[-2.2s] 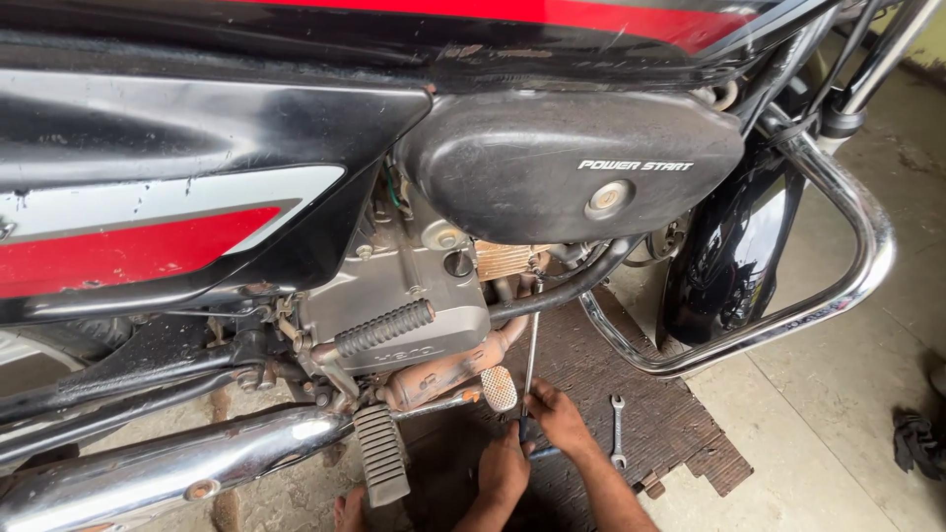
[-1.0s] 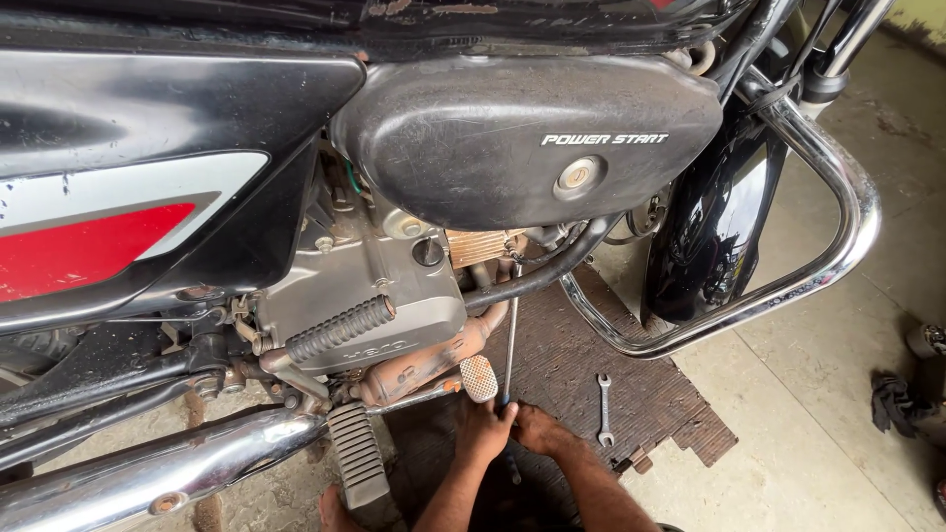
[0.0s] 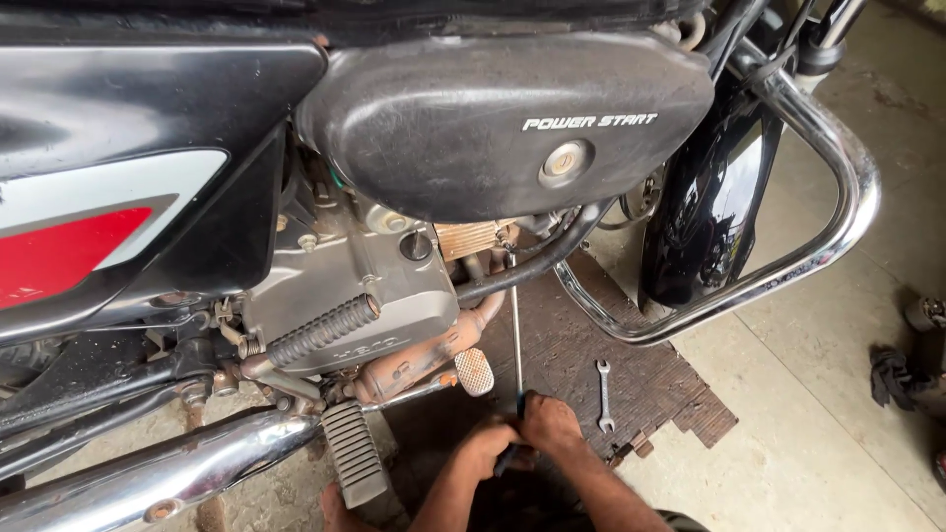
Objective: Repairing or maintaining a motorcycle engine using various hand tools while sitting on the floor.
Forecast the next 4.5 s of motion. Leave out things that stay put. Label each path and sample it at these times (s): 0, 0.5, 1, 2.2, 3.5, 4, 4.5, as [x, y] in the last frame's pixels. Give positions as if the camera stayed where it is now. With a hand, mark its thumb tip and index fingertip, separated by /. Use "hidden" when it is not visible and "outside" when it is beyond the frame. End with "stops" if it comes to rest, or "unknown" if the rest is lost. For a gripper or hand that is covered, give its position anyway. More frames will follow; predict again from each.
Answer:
T-handle socket wrench with blue grip: [519, 366] [515, 367] [515, 360] [502, 357] [515, 357] [515, 357] [509, 376]
left hand: [524, 426]/[528, 420] [494, 422]/[496, 413] [507, 390]/[501, 379] [509, 394]/[504, 378] [521, 395]/[512, 373] [522, 393]/[513, 368] [513, 388]/[511, 363]
right hand: [515, 410]/[533, 398] [510, 414]/[503, 402] [509, 412]/[523, 398] [497, 426]/[491, 410] [510, 417]/[518, 404] [506, 421]/[511, 403] [507, 427]/[501, 413]

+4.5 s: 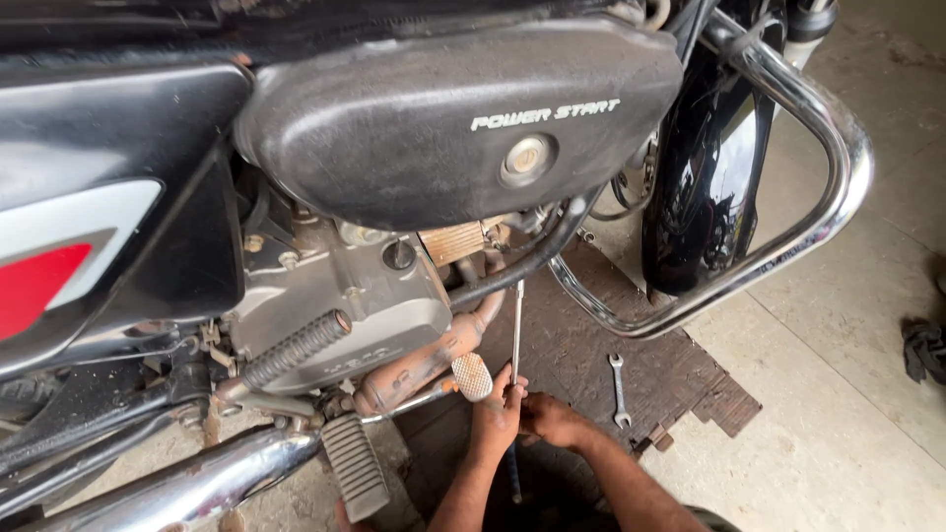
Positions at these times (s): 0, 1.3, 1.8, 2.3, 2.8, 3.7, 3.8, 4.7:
T-handle socket wrench with blue grip: [514, 377] [502, 351] [498, 344] [496, 346] [499, 355] [489, 347] stops
left hand: [518, 389]/[515, 364] [506, 379]/[506, 361] [497, 377]/[491, 359] [496, 377]/[487, 350] [500, 378]/[489, 346] [457, 395]/[458, 408] [460, 399]/[447, 399] [489, 385]/[488, 378]
right hand: [517, 429]/[510, 415] [503, 412]/[515, 385] [501, 389]/[505, 385] [497, 395]/[500, 389] [495, 389]/[491, 369] [477, 402]/[501, 400] [476, 406]/[498, 404] [494, 417]/[493, 406]

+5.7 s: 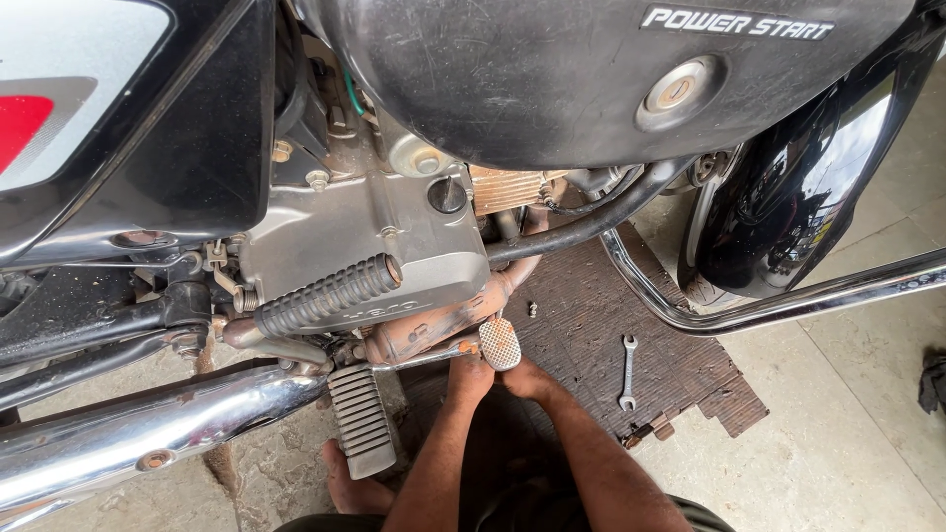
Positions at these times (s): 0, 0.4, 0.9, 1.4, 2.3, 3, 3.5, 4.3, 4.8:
T-handle socket wrench with blue grip: [501, 315] [503, 315] [503, 315] [498, 316] [493, 319] [463, 418] [440, 425] stops
left hand: [497, 344]/[494, 319] [489, 347]/[485, 344] [492, 349]/[491, 346] [490, 345]/[487, 342] [488, 346]/[488, 341] [487, 356]/[467, 346] [461, 363]/[465, 363] [485, 351]/[477, 339] [469, 354]/[465, 341]
right hand: [489, 371]/[484, 361] [489, 371]/[492, 364] [483, 380]/[491, 361] [481, 375]/[477, 357] [481, 383]/[482, 368] [463, 374]/[450, 376] [440, 406]/[437, 383] [444, 394]/[441, 378] [439, 408]/[436, 389]

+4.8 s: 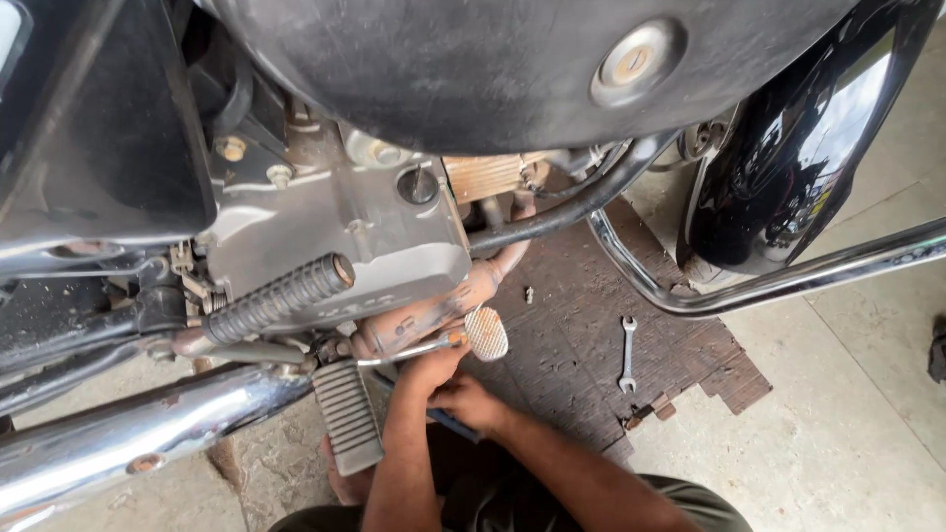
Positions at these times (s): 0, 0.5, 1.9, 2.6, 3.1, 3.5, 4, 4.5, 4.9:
T-handle socket wrench with blue grip: [440, 417] [483, 388] [508, 305] stops
left hand: [466, 339]/[462, 325] [482, 336]/[484, 319] [494, 334]/[494, 300] [457, 339]/[451, 335] [507, 332]/[498, 296] [507, 333]/[500, 291] [509, 332]/[502, 292] [510, 330]/[502, 289] [508, 339]/[502, 294]
right hand: [439, 393]/[435, 375] [482, 372]/[483, 367] [497, 335]/[505, 329] [504, 341]/[517, 313] [498, 345]/[509, 329] [490, 345]/[493, 323] [496, 347]/[507, 329] [501, 344]/[510, 326] [506, 345]/[513, 327]

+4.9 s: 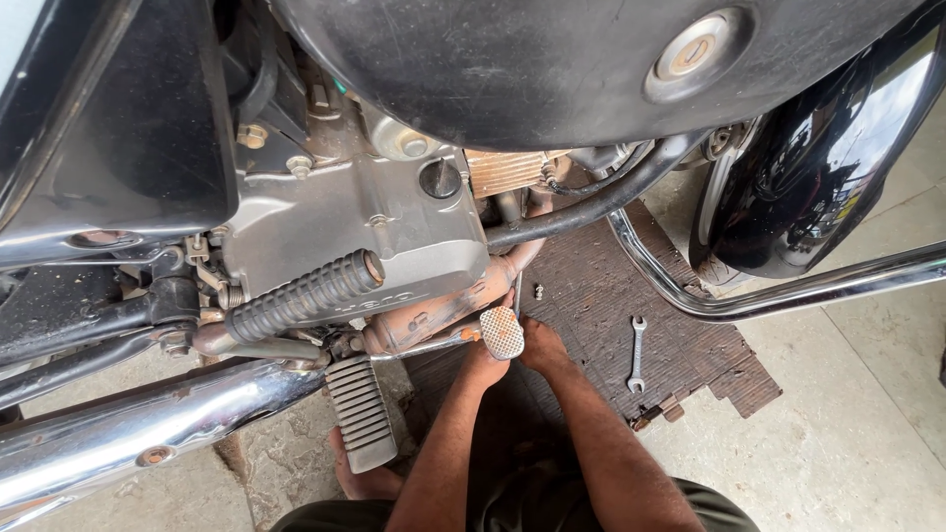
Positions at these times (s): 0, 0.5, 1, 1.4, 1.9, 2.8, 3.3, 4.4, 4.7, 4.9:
left hand: [516, 337]/[511, 292] [519, 332]/[511, 292] [515, 333]/[510, 291] [502, 339]/[502, 326] [512, 334]/[512, 298] [505, 328]/[502, 301] [512, 331]/[506, 296] [509, 331]/[503, 295] stops
right hand: [513, 343]/[521, 326] [510, 346]/[518, 330] [499, 341]/[505, 327] [511, 343]/[518, 335] [508, 348]/[515, 337] [511, 347]/[516, 339] [508, 342]/[512, 332] [498, 344]/[505, 328] stops

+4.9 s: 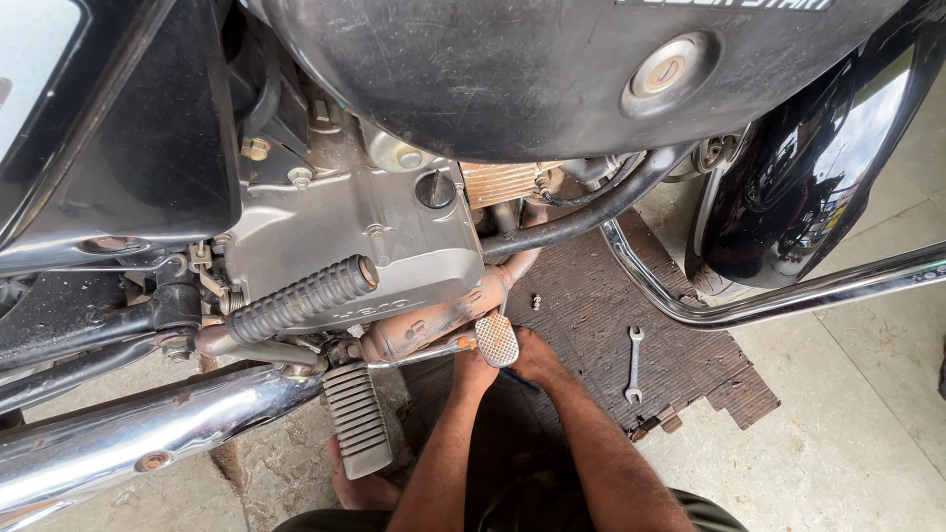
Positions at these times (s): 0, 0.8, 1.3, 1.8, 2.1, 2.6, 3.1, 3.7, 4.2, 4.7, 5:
left hand: [501, 338]/[495, 304] [500, 337]/[496, 325] [500, 335]/[494, 320] [498, 338]/[493, 336] [496, 337]/[491, 334] [500, 335]/[496, 322] [499, 341]/[493, 333] [505, 338]/[503, 318] [503, 344]/[502, 327] [502, 337]/[497, 316] [498, 337]/[491, 312]
right hand: [495, 355]/[504, 346] [495, 356]/[503, 351] [496, 354]/[501, 349] [499, 355]/[506, 348] [497, 356]/[504, 348] [492, 351]/[495, 337] [501, 349]/[504, 330] [477, 367]/[477, 360] [484, 368]/[494, 363] [483, 357]/[493, 354] [475, 355]/[478, 348]

